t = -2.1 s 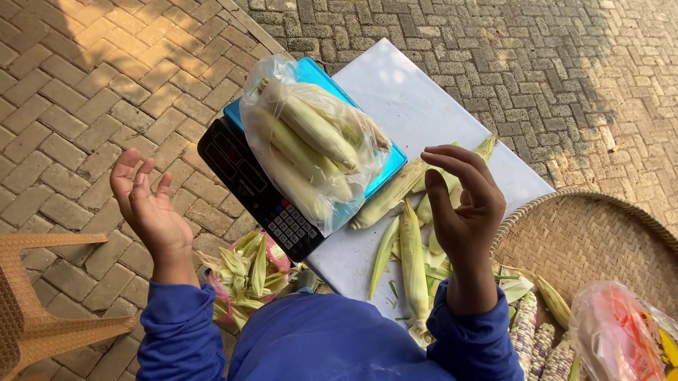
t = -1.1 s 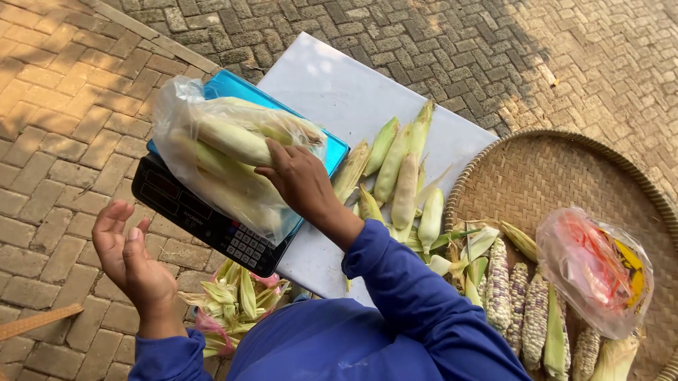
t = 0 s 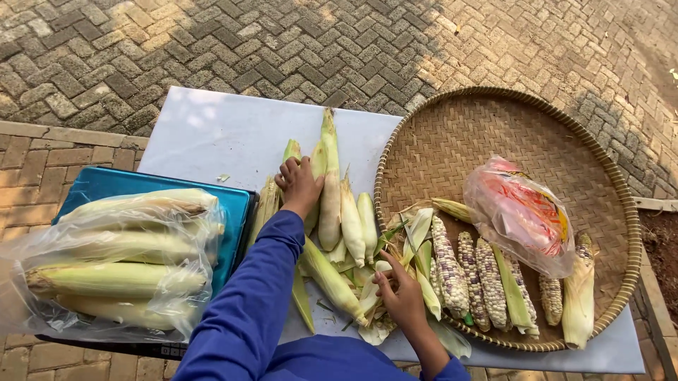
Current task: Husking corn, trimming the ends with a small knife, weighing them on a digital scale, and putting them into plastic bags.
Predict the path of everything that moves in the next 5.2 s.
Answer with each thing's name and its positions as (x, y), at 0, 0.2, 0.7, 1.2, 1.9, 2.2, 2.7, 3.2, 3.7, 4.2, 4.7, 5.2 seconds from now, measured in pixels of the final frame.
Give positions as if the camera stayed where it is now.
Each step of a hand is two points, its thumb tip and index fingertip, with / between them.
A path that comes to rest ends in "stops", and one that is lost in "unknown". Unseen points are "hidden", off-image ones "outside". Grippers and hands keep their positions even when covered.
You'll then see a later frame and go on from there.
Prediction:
large light green corn ear: (316, 180) (318, 177) (246, 227) (127, 310) (60, 319) (60, 319) (60, 319) (104, 268) (324, 207) (338, 228) stops
small green corn ear: (291, 156) (291, 156) (291, 156) (291, 156) (291, 156) (291, 156) (291, 156) (291, 156) (291, 156) (291, 156) (289, 147) (284, 172)
left hand: (323, 178)/(307, 160) (324, 172)/(314, 156) (265, 242)/(251, 202) outside outside outside outside outside (191, 336)/(173, 310) (198, 326)/(188, 305) (114, 360)/(97, 343) (109, 368)/(84, 351)
right hand: (375, 275)/(380, 250) (367, 264)/(368, 240) (280, 287)/(278, 247) (200, 306)/(198, 267) (197, 298)/(187, 271) (210, 301)/(195, 284) (206, 298)/(188, 285) (168, 284)/(184, 266) (386, 213)/(371, 216) (322, 158)/(330, 154) (296, 141)/(296, 135) (287, 164)/(290, 138)

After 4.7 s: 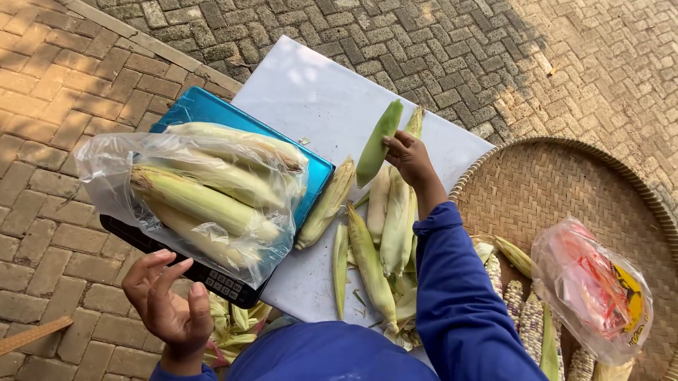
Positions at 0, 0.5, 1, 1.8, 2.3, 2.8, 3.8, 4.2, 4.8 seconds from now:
clear plastic bag of corn: (201, 199) (201, 199) (201, 199) (201, 199) (201, 199) (201, 199) (209, 204) (232, 198) (229, 198)
small green corn ear: (378, 143) (385, 170) (330, 244) stops
cream-husked corn ear: (378, 204) (378, 204) (376, 202) (275, 205) (199, 217) stops
left hand: (197, 285)/(187, 264) (191, 291)/(177, 267) (208, 311)/(201, 290) (197, 310)/(186, 289) (176, 311)/(157, 291) (82, 331)/(50, 314) (190, 271)/(170, 248) (218, 250)/(209, 233) (165, 234)/(148, 210)
right hand: (385, 140)/(381, 133) (385, 159)/(390, 135) (369, 182)/(388, 173) (337, 184)/(342, 152) (244, 236)/(251, 210) (344, 216)/(354, 205) (233, 283)/(217, 262) (240, 300)/(228, 288) (276, 250)/(283, 237)

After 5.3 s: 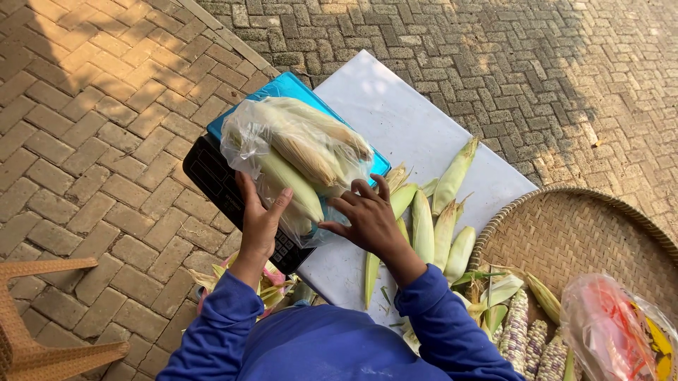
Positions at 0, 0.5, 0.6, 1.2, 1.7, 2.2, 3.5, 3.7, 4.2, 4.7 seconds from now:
cream-husked corn ear: (304, 153) (304, 153) (304, 153) (304, 153) (304, 153) (315, 138) (271, 204) (284, 226) (244, 181) (259, 183)
left hand: (285, 189)/(245, 162) (292, 193)/(244, 160) (292, 195)/(244, 161) (286, 197)/(241, 169) (291, 199)/(243, 169) (269, 188)/(241, 169) (261, 215)/(258, 196) (280, 244)/(274, 217) (239, 188)/(245, 159) (253, 193)/(262, 170)
right hand: (322, 222)/(333, 203) (334, 188)/(344, 176) (332, 188)/(341, 179) (336, 196)/(336, 179) (346, 200)/(355, 190) (358, 135)/(351, 134) (301, 252)/(298, 238) (314, 260)/(313, 252) (327, 180)/(337, 178) (333, 182)/(341, 171)

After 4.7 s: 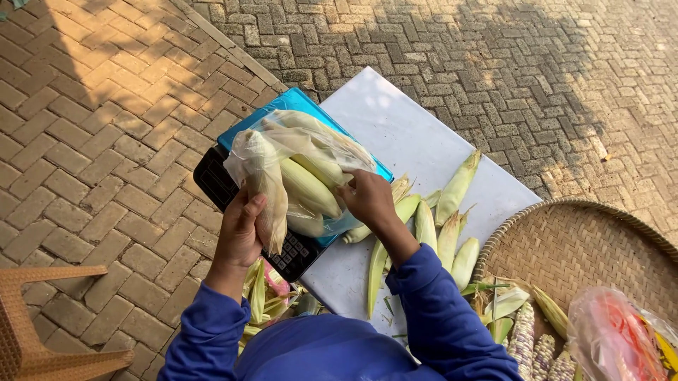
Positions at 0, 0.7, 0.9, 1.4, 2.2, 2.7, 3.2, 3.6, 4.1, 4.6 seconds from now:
small green corn ear: (407, 207) (407, 207) (407, 207) (407, 207) (407, 207) (407, 207) (407, 207) (407, 207) (401, 204) (442, 233)
cream-husked corn ear: (265, 188) (260, 189) (262, 185) (288, 241) (302, 231) (261, 247) (259, 235) (273, 236) (275, 243) (289, 244)
long pointed green corn ear: (457, 187) (457, 187) (457, 187) (457, 187) (457, 187) (450, 175) (506, 179) (461, 195) (448, 197) (448, 197)
brown-tipped corn ear: (320, 164) (353, 165) (383, 171) (470, 201) (532, 233) (503, 245) stops
left hand: (259, 198)/(269, 175) (246, 189)/(263, 164) (250, 186)/(264, 156) (279, 224)/(303, 213) (310, 240)/(316, 203) (264, 259)/(277, 223) (254, 239)/(273, 210) (270, 234)/(285, 207) (267, 242)/(287, 213) (301, 251)/(303, 212)
right hand: (338, 188)/(346, 178) (428, 165)/(413, 182) (446, 188)/(437, 198) (496, 247)/(485, 231) (453, 256)/(463, 246) (434, 183)/(455, 178) (511, 211)/(479, 190) (447, 208)/(466, 189) (396, 225)/(391, 204) (484, 246)/(475, 242)

